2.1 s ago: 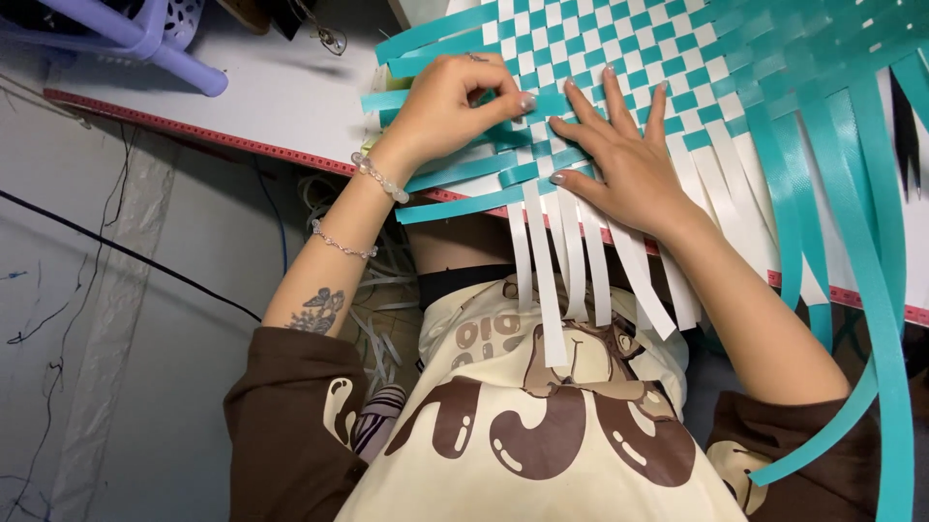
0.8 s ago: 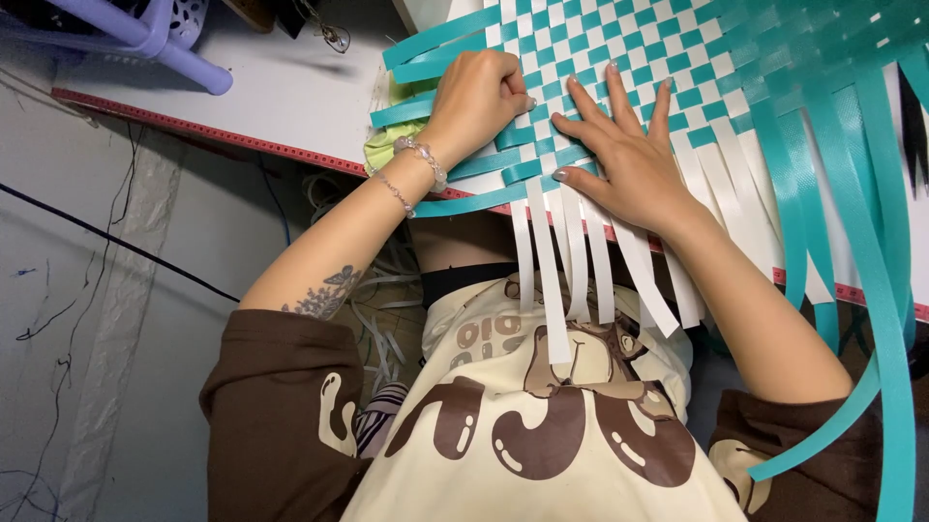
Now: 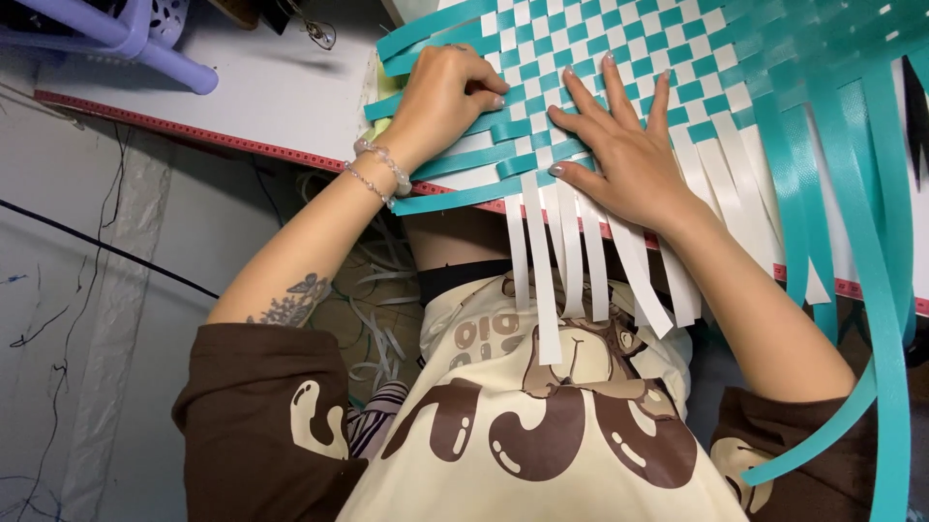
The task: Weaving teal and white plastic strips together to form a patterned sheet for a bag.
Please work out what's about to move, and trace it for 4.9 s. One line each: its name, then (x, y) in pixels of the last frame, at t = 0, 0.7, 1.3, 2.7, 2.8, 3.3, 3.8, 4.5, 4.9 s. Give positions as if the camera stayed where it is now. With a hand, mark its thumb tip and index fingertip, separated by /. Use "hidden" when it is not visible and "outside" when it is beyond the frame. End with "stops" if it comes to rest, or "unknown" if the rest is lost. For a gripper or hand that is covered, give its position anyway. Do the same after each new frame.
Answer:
teal and white woven plastic sheet: (682, 75) (681, 81) (681, 84) (684, 77) (687, 77) (682, 69) (684, 67) (683, 57) (687, 58)
left hand: (505, 99)/(507, 92) (513, 89)/(514, 90) (491, 102)/(493, 89) (423, 109)/(411, 101) (421, 120)/(404, 108) (424, 125)/(413, 144) (353, 141)/(386, 140) (390, 147)/(401, 137) (386, 139)/(393, 142)
right hand: (552, 167)/(546, 113) (553, 168)/(547, 115) (554, 167)/(548, 116) (565, 182)/(554, 129) (567, 184)/(554, 131) (568, 188)/(552, 133) stops

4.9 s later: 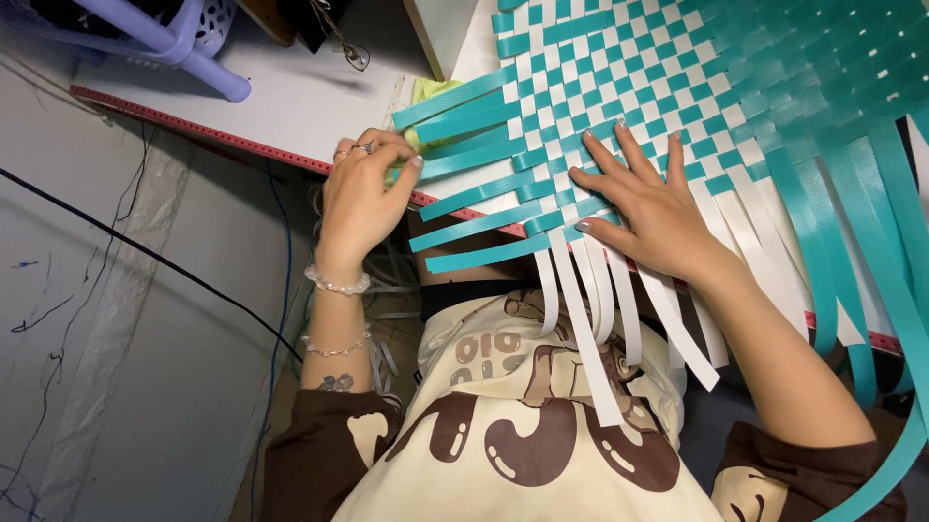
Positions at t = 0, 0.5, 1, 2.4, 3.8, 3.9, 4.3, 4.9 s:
left hand: (412, 159)/(417, 163) (410, 158)/(415, 163) (424, 183)/(407, 148) (608, 68)/(587, 106) (510, 134)/(512, 135) (516, 136)/(511, 140) (521, 131)/(532, 130) (507, 136)/(511, 128)

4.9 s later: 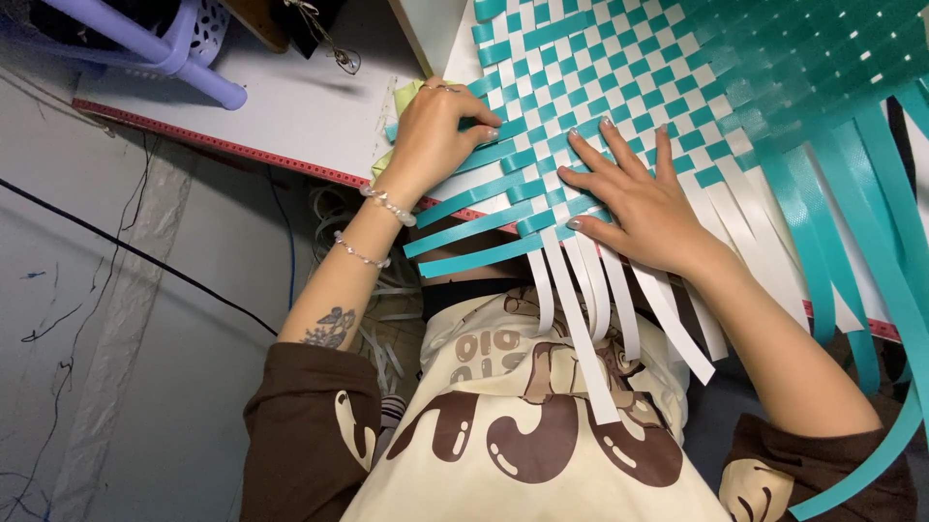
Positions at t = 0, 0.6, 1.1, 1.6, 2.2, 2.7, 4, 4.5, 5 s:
left hand: (497, 131)/(501, 123) (499, 133)/(510, 118) (523, 130)/(495, 113) (456, 125)/(429, 143) (442, 143)/(470, 119) (492, 87)/(487, 95) (507, 108)/(485, 107) (525, 95)/(504, 100) (498, 101)/(488, 115)

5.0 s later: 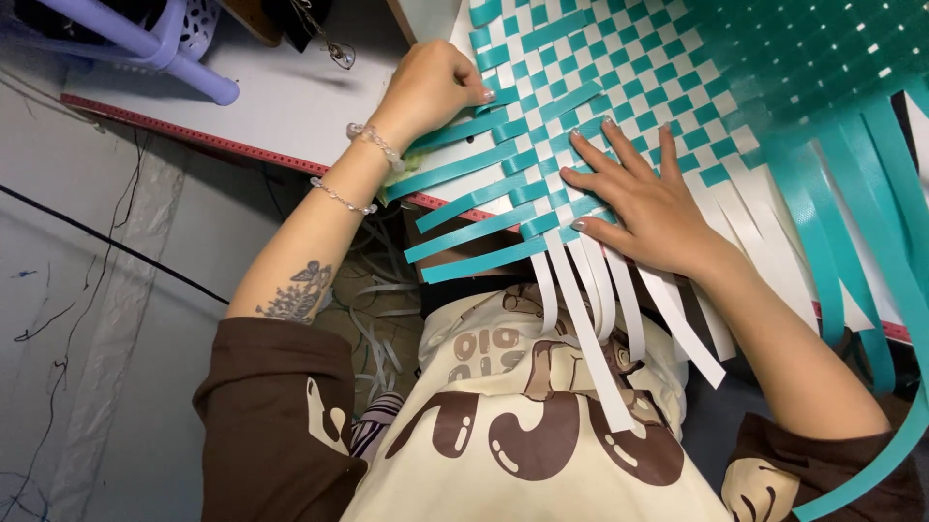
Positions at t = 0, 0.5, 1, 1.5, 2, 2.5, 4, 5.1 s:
teal and white woven plastic sheet: (691, 104) (695, 105) (694, 104) (692, 108) (693, 106) (688, 109) (706, 103) (689, 80)
left hand: (493, 95)/(482, 109) (494, 92)/(475, 79) (490, 88)/(476, 96) (495, 85)/(485, 104) (494, 95)/(490, 103) (517, 87)/(484, 79) (504, 62)/outside (757, 268)/(791, 118)
right hand: (577, 224)/(560, 176) (577, 221)/(562, 172) (576, 219)/(562, 171) (575, 220)/(562, 173) (577, 220)/(562, 173) (577, 218)/(562, 171) (657, 218)/(597, 162) (798, 260)/(781, 222)

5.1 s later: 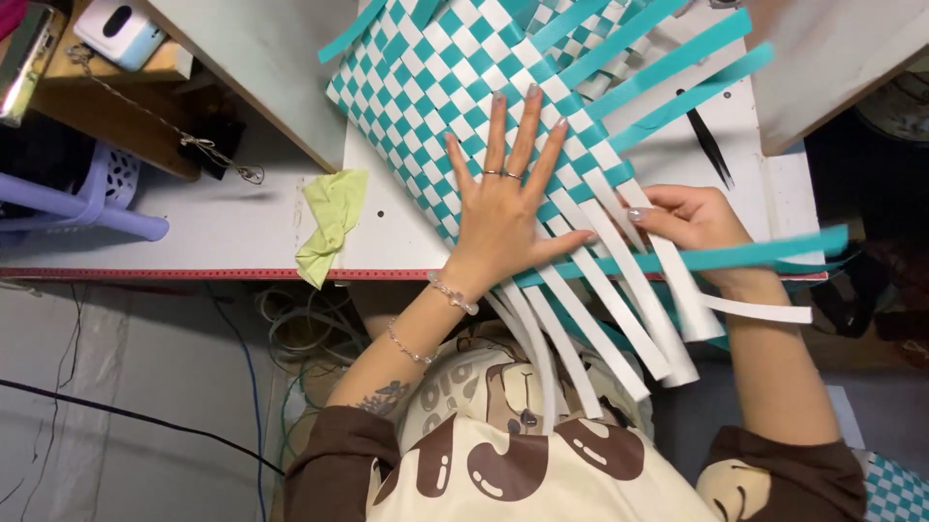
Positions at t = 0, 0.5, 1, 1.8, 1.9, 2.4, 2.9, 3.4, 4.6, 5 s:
teal and white woven plastic sheet: (501, 116) (472, 117) (474, 146) (466, 147) (469, 147) (462, 152) (439, 156) (429, 154) (421, 149) (408, 135)
left hand: (603, 232)/(566, 122) (531, 207)/(522, 111) (518, 372)/(523, 363) (542, 287)/(556, 293) (540, 287)/(553, 296) (536, 292)/(552, 293) (540, 300)/(550, 298) (529, 314)/(533, 313) (527, 329)/(529, 327) (525, 369)/(528, 371)
right hand: (628, 218)/(611, 196) (544, 218)/(536, 213) (534, 223)/(533, 230) (626, 343)/(593, 256) (667, 342)/(645, 288) (665, 316)/(668, 298) (624, 362)/(630, 340) (511, 253)/(495, 225) (501, 208)/(478, 211) (459, 208)/(482, 222)

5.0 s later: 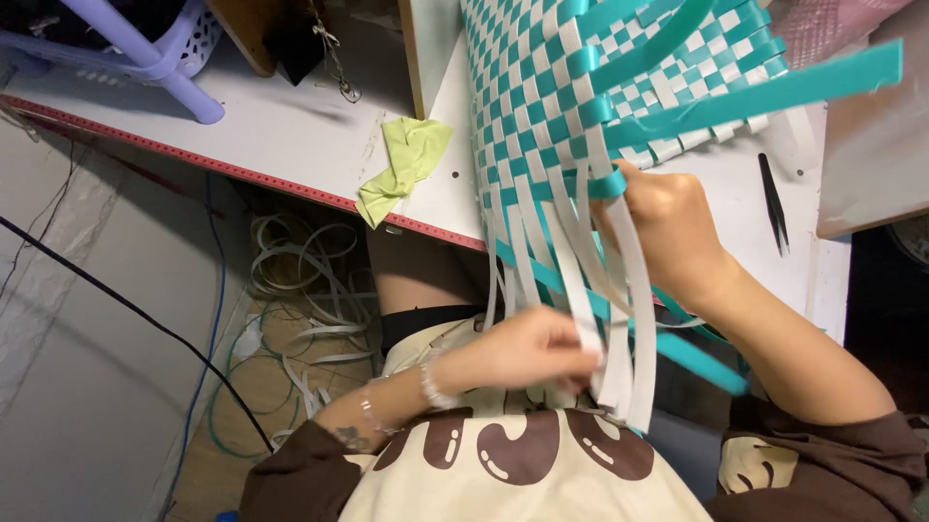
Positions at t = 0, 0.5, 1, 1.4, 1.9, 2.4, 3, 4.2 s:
teal and white woven plastic sheet: (566, 104) (577, 93) (572, 101) (576, 93) (567, 87) (577, 123) (620, 158) (629, 156)
left hand: (600, 360)/(596, 364) (522, 239)/(523, 216) (583, 238)/(591, 168) (602, 202)/(603, 160) (469, 193)/(448, 146) (470, 231)/(503, 202) (555, 367)/(567, 317) (438, 204)/(474, 193)
right hand: (586, 191)/(603, 210) (609, 178)/(629, 215) (615, 179)/(614, 200) (600, 196)/(606, 171) (480, 196)/(481, 149) (463, 219)/(425, 186) (504, 245)/(483, 200) (549, 172)/(528, 145)

